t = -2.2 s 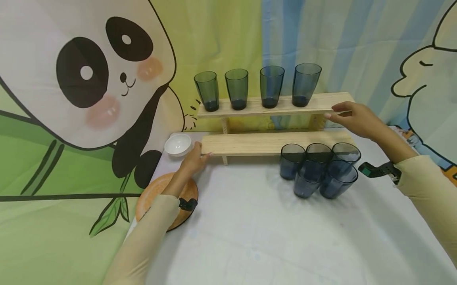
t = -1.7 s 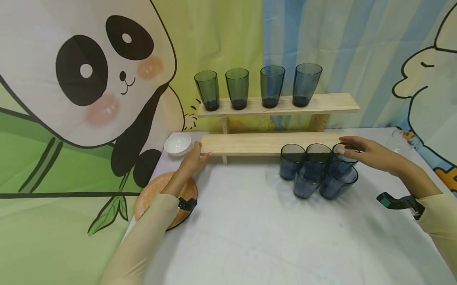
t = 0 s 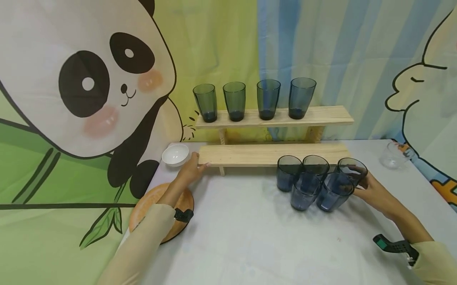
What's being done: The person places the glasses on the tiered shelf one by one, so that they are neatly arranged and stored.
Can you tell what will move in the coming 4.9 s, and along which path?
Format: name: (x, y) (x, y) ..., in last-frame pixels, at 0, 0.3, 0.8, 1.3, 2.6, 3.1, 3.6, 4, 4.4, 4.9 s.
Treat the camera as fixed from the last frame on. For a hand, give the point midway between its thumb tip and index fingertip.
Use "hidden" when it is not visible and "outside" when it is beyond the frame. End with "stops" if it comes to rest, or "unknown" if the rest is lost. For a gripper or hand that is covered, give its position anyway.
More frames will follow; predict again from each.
blue tinted glass: (348, 173) (353, 175) (356, 180) (356, 181) (360, 184) (378, 159) (377, 119) (357, 104) (349, 100) (342, 98)
right hand: (346, 176) (350, 181) (354, 183) (353, 185) (359, 187) (377, 161) (373, 120) (354, 105) (347, 100) (341, 97)

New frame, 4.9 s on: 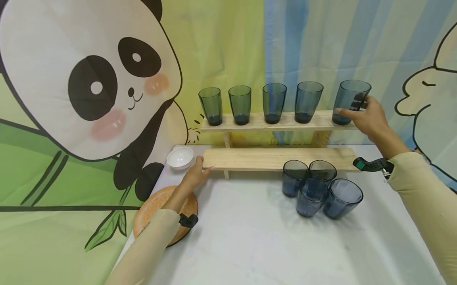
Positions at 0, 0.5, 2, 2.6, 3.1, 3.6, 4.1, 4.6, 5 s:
blue tinted glass: (342, 199) (342, 199) (342, 199) (342, 199) (341, 197) (342, 198) (343, 199) (362, 194) (372, 170)
right hand: (348, 101) (346, 99) (359, 122) (341, 169) (342, 193) (340, 199) (339, 202) (357, 197) (365, 173)

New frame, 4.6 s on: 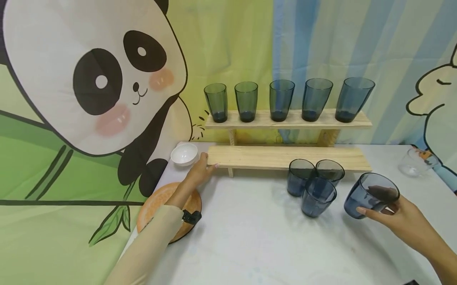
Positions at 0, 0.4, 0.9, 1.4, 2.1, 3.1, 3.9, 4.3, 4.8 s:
blue tinted glass: (371, 196) (383, 171) (337, 144) (274, 129) (232, 134) (217, 140) stops
right hand: (366, 199) (375, 174) (331, 148) (269, 133) (229, 132) (212, 140) (221, 145) (272, 145) (328, 158)

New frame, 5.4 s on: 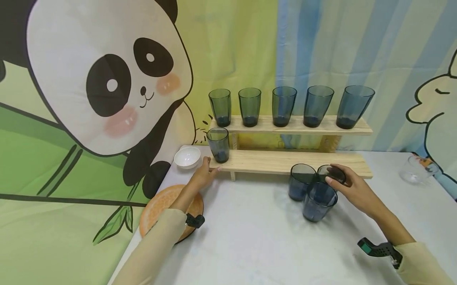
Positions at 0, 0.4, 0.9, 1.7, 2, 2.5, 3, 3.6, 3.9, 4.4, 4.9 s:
blue tinted glass: (329, 179) (337, 182) (344, 189) (355, 179) (354, 164) (323, 142) (288, 136) (256, 143) (248, 144) (244, 144) (244, 144)
right hand: (330, 172) (337, 174) (341, 187) (350, 180) (349, 166) (318, 144) (284, 137) (250, 139) (242, 142) (242, 143) (245, 142)

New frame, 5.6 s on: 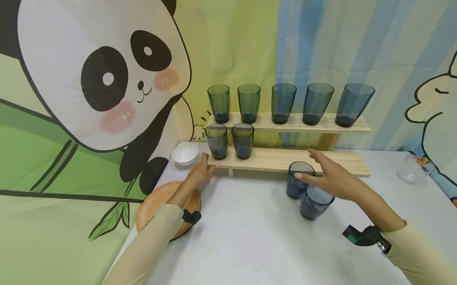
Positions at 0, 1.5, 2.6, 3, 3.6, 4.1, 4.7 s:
blue tinted glass: (316, 200) (346, 177) (294, 137) (283, 142) (276, 143) stops
right hand: (302, 160) (339, 178) (294, 132) (280, 139) (271, 140) (274, 142) (297, 168)

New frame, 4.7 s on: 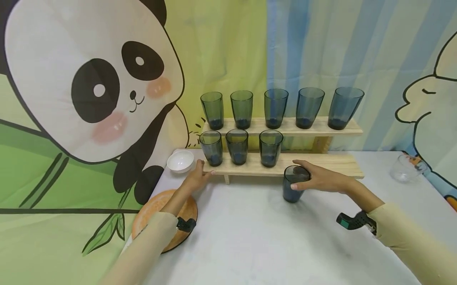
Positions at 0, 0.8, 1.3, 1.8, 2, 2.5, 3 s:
blue tinted glass: (295, 184) (298, 190) (299, 191) (300, 193) (303, 194) (311, 191) hidden
right hand: (292, 172) (297, 184) (295, 189) (297, 192) (299, 195) (308, 190) unknown

